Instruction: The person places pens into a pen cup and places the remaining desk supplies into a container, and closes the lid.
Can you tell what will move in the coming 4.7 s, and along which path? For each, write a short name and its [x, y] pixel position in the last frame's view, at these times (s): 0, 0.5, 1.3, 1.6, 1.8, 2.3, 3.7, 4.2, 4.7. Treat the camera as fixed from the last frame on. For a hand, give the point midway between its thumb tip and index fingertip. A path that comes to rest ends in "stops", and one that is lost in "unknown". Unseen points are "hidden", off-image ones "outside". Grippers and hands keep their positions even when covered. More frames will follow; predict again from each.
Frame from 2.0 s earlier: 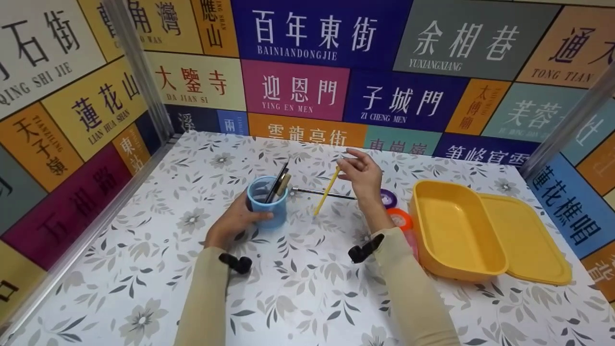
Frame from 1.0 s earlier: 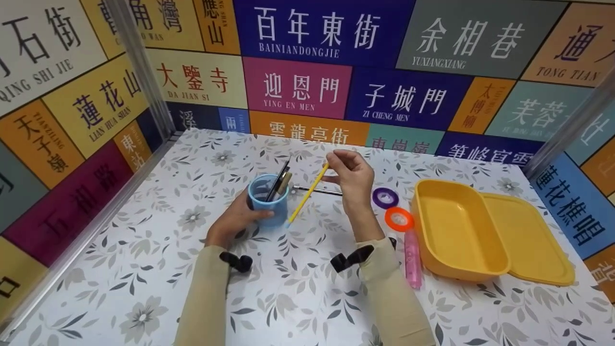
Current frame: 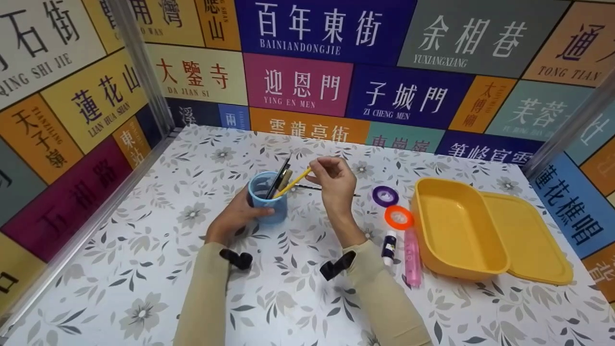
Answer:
right hand: [321, 157] [313, 162] [311, 167] [326, 160] [334, 159] [352, 155] [355, 173] [351, 185] [351, 189]

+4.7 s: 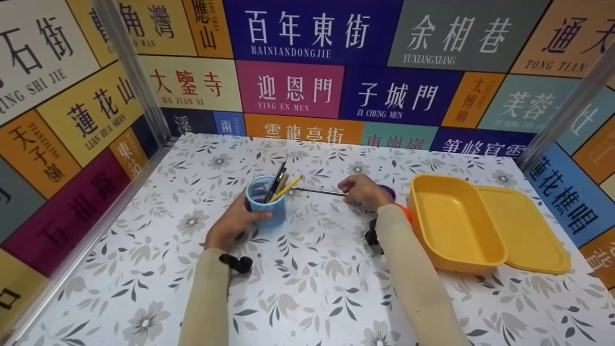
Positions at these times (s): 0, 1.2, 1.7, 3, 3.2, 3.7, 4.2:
black pencil: [323, 191] [320, 190] [321, 181] [321, 177] [316, 171] [303, 168] [294, 179]
right hand: [348, 190] [349, 178] [348, 157] [346, 135] [343, 133] [335, 134] [318, 151]

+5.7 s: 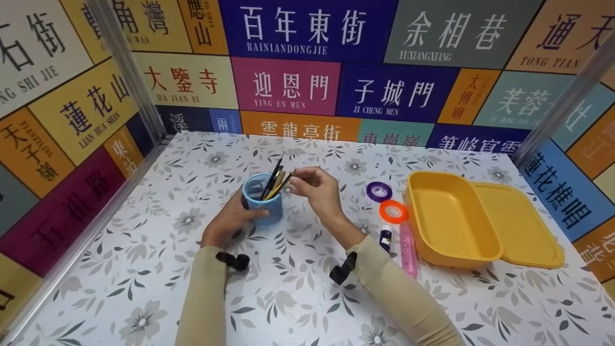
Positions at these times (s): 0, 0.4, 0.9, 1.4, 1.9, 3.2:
left hand: [271, 191] [269, 192] [260, 195] [251, 186] [242, 171] [279, 159]
right hand: [299, 172] [309, 172] [331, 171] [370, 174] [426, 171] [500, 192]

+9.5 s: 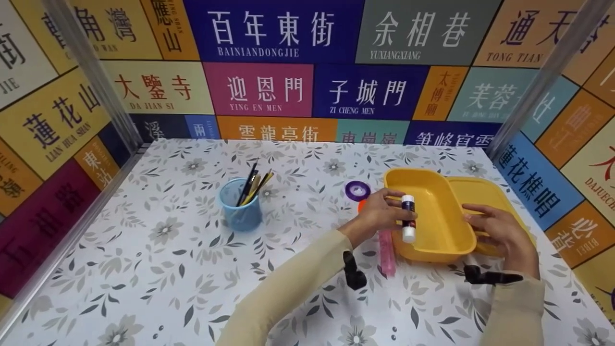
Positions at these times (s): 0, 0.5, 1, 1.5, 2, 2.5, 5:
navy and white glue stick: [408, 218] [435, 217] [438, 225] [438, 230] [447, 232] stops
left hand: [416, 202] [441, 200] [444, 210] [444, 214] [443, 205] [415, 199] [389, 225]

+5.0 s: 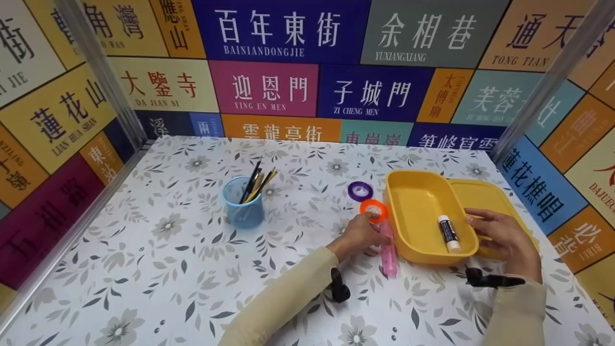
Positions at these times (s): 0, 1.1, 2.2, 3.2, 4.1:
translucent pink tube: [387, 248] [383, 256] [383, 238] [393, 229] [421, 219]
left hand: [391, 226] [394, 236] [389, 218] [400, 206] [424, 198]

